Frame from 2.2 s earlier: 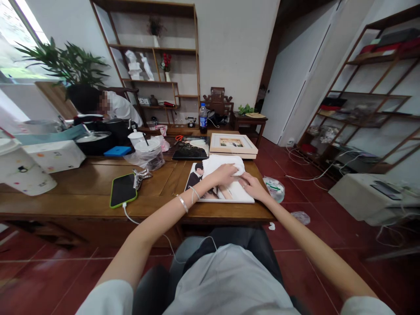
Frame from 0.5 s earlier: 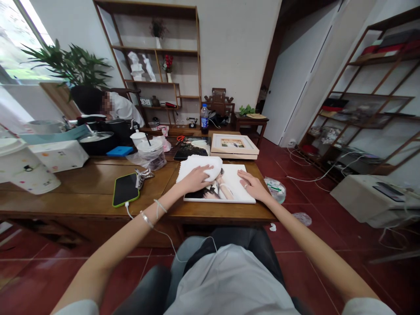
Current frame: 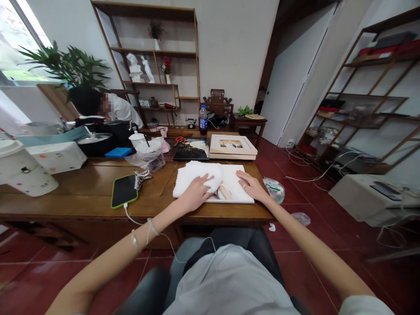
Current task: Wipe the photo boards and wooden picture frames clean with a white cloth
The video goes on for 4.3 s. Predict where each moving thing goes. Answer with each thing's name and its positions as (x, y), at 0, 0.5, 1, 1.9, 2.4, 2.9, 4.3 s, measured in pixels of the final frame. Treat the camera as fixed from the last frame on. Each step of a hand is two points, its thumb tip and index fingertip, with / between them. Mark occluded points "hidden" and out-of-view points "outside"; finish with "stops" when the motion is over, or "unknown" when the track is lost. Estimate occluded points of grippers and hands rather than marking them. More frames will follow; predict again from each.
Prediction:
white cloth: (198, 179) (196, 184) (198, 168) (200, 169) (199, 180) (200, 184) (206, 172)
left hand: (213, 192)/(214, 189) (211, 197)/(212, 196) (213, 178)/(212, 176) (216, 179)/(215, 176) (214, 194)/(214, 194) (214, 198)/(214, 198) (222, 183)/(221, 181)

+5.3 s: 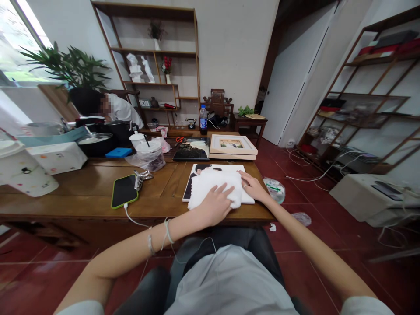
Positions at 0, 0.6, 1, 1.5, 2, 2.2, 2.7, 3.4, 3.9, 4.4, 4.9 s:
white cloth: (215, 188) (217, 171) (224, 197) (216, 173) (220, 168) (205, 168) (194, 170) (197, 180) (195, 170) (197, 190) (199, 167)
left hand: (230, 206)/(229, 204) (233, 181)/(233, 178) (242, 216)/(243, 208) (235, 182)/(233, 180) (236, 171)/(232, 172) (223, 172)/(221, 173) (209, 180)/(208, 179) (212, 192)/(212, 192) (210, 180)/(210, 179) (211, 204)/(214, 205) (215, 174)/(214, 173)

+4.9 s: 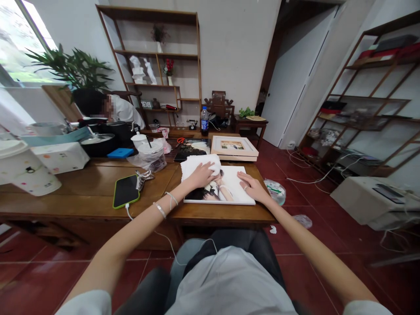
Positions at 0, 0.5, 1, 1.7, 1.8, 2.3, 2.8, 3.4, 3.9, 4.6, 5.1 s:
white cloth: (200, 168) (200, 186) (203, 179) (207, 182) (209, 188) (208, 176) (207, 174) (209, 188) (206, 168) (217, 189) (212, 170)
left hand: (216, 176)/(215, 174) (216, 199)/(216, 200) (219, 191)/(219, 191) (225, 194)/(223, 193) (227, 202)/(226, 201) (226, 188)/(224, 186) (223, 186)/(221, 185) (225, 201)/(225, 200) (222, 177)/(221, 176) (234, 205)/(232, 203) (229, 178)/(227, 175)

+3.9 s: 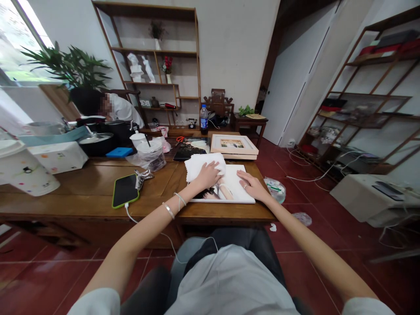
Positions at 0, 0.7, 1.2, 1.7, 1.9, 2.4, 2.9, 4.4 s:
white cloth: (205, 167) (217, 187) (212, 168) (226, 193) (225, 192) (222, 169) (200, 169) (193, 193)
left hand: (222, 175)/(221, 174) (234, 203)/(232, 202) (229, 176)/(227, 174) (243, 210)/(245, 203) (242, 210)/(242, 206) (238, 175)/(238, 172) (214, 177)/(214, 177) (207, 207)/(208, 209)

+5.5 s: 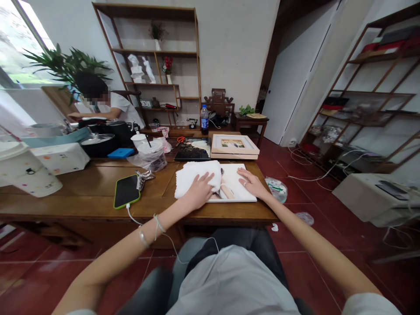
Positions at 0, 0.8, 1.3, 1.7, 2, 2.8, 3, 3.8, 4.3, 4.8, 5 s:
white cloth: (198, 178) (202, 168) (208, 184) (209, 178) (209, 167) (216, 185) (212, 171) (221, 195) (219, 169) (226, 186) (224, 199)
left hand: (213, 191)/(213, 191) (218, 177)/(217, 174) (223, 202)/(223, 201) (225, 191)/(225, 189) (224, 175)/(223, 173) (231, 199)/(230, 197) (229, 182)/(227, 179) (238, 216)/(237, 213) (237, 176)/(236, 172) (244, 206)/(243, 201) (241, 221)/(240, 217)
right hand: (239, 180)/(235, 172) (239, 180)/(235, 172) (239, 180)/(235, 172) (240, 180)/(235, 172) (240, 179)/(235, 173) (241, 180)/(235, 172) (240, 180)/(235, 172) (244, 183)/(234, 173) (241, 178)/(237, 169) (245, 174)/(241, 165) (242, 177)/(237, 171)

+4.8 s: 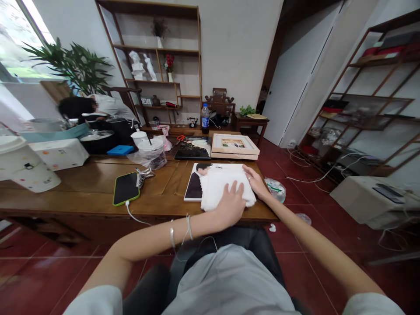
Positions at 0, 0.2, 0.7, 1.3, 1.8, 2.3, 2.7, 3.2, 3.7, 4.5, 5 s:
white cloth: (226, 186) (223, 198) (192, 167) (191, 193) (194, 170) (193, 177) (191, 198) (198, 166) (201, 188) (202, 166) (207, 193)
left hand: (243, 205)/(242, 201) (240, 220)/(239, 216) (209, 174)/(209, 172) (204, 210)/(206, 213) (209, 181)/(206, 181) (207, 189)/(208, 190) (203, 216)/(203, 219) (212, 175)/(212, 173) (214, 207)/(214, 207) (219, 174)/(217, 172) (221, 211)/(221, 211)
right hand: (245, 174)/(241, 165) (242, 177)/(237, 171) (241, 179)/(235, 172) stops

